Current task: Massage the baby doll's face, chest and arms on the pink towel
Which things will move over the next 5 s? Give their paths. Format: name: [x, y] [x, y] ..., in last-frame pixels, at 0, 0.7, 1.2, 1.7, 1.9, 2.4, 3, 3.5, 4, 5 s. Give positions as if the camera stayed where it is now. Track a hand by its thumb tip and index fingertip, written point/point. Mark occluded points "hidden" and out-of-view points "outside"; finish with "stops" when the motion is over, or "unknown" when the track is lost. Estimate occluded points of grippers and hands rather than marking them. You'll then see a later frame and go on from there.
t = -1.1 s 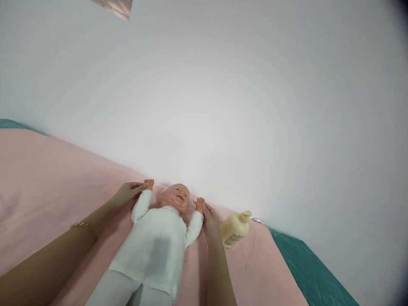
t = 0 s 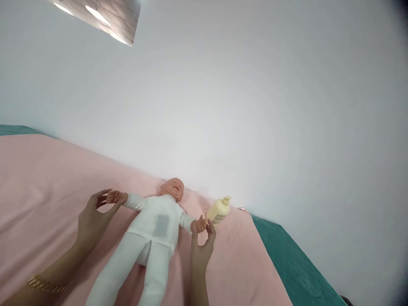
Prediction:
right hand: [196, 227]/[208, 221] [194, 252]/[204, 242] [209, 205]/[210, 202] unknown

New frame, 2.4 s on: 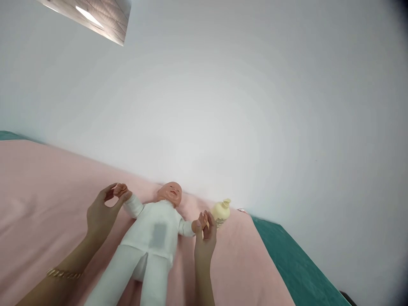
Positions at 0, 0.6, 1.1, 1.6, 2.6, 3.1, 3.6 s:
left hand: [127, 193]/[118, 186] [92, 249]/[86, 232] [114, 199]/[105, 193] [147, 180]/[146, 181] [112, 215]/[101, 212] unknown
right hand: [200, 221]/[206, 213] [185, 270]/[198, 253] [206, 232]/[212, 226] [199, 197]/[197, 197] [194, 254]/[202, 240] [185, 273]/[197, 252] [208, 252]/[211, 247]

